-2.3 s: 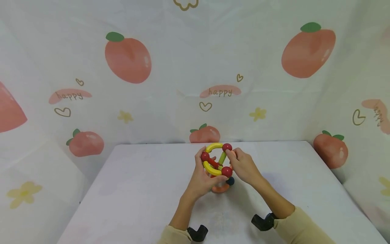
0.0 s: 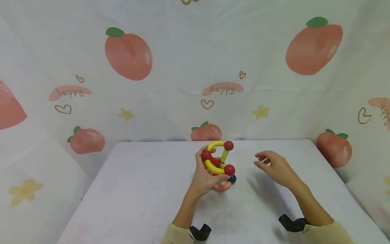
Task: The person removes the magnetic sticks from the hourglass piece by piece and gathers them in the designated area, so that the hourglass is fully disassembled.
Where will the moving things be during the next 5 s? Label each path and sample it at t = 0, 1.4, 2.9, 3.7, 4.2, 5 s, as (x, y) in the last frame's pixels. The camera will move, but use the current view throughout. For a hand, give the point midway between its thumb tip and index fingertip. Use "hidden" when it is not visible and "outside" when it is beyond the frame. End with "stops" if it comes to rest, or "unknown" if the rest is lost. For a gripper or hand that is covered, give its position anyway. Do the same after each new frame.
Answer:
red magnetic ball: (229, 145) (230, 145) hidden (241, 150) stops
yellow curved magnetic stick: (215, 144) (215, 144) (215, 146) (233, 137) (289, 159) (300, 172)
right hand: (255, 160) (222, 148) (218, 143) (234, 138) (291, 160) (296, 169)

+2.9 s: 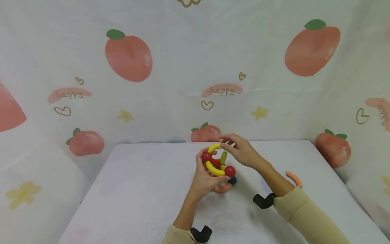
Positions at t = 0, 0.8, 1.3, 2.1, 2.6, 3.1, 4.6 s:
yellow curved magnetic stick: (215, 146) (234, 137) (289, 159) (300, 172) (304, 176) stops
red magnetic ball: (230, 171) (230, 171) (230, 171) (230, 171) (231, 170) (233, 168) (245, 148)
left hand: (216, 161) (217, 162) (217, 162) (216, 162) (216, 161) (215, 158) (209, 154)
right hand: (218, 144) (234, 139) (291, 161) (296, 169) (230, 174) (224, 171) (238, 148)

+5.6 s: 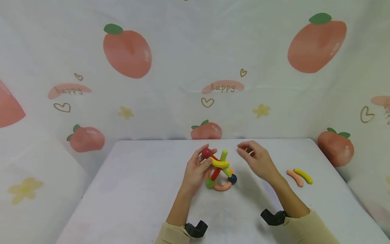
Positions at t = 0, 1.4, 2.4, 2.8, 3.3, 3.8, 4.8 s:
yellow curved magnetic stick: (219, 163) (281, 176) (283, 178) stops
red magnetic ball: (207, 152) (209, 153) (211, 153) (211, 153) (241, 132) (253, 150) (253, 152)
left hand: (209, 152) (210, 153) (218, 159) (217, 163) (218, 161) (218, 161) (214, 157)
right hand: (237, 150) (286, 179) (226, 158) (209, 155) (239, 134) (252, 152) (217, 168)

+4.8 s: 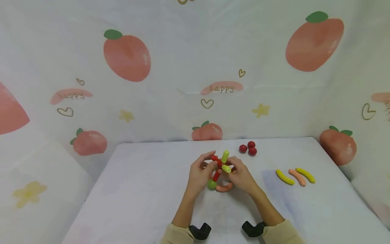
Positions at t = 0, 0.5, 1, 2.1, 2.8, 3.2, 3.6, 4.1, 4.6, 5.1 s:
red straight magnetic stick: (215, 159) (207, 157) (172, 171) (154, 181) stops
lime green straight magnetic stick: (225, 157) (225, 157) (225, 157) (225, 157) (224, 155) (200, 156) (157, 163) (147, 177) (146, 182) (146, 182)
left hand: (215, 158) (202, 155) (167, 171) (196, 155) (224, 148) (196, 152) (151, 163) (141, 174) (174, 161) (226, 168)

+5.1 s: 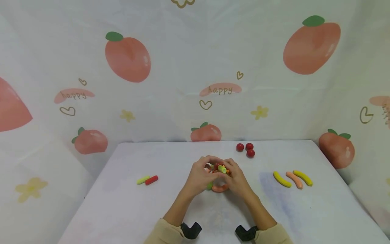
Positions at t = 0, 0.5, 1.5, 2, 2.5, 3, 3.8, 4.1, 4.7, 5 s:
lime green straight magnetic stick: (222, 169) (224, 172) (149, 168) (146, 173) stops
red magnetic ball: (218, 166) (218, 166) (218, 166) (218, 166) (218, 166) (218, 166) (219, 168) (225, 162) (260, 148) (257, 150)
left hand: (222, 169) (224, 168) (143, 168) (143, 166) (193, 165) (213, 176) stops
right hand: (217, 168) (218, 169) (214, 168) (215, 167) (215, 168) (213, 169) (214, 170) (220, 164) (259, 147) (258, 149)

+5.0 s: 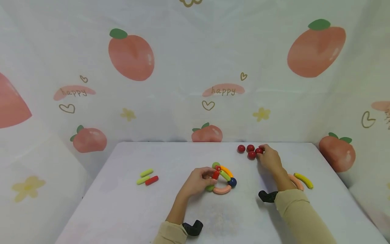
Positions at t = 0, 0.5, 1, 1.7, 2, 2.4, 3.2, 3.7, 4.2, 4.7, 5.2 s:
red straight magnetic stick: (215, 176) (215, 176) (215, 177) (173, 162) (160, 164) (161, 169) stops
lime green straight magnetic stick: (225, 176) (225, 176) (225, 176) (225, 176) (225, 176) (225, 176) (225, 176) (226, 178) (219, 176) (173, 157) (161, 161)
left hand: (216, 179) (214, 181) (215, 182) (170, 165) (155, 168) (158, 169) (221, 176) (224, 178) (215, 175) (170, 156) (156, 160)
right hand: (259, 151) (233, 170) (227, 181) stops

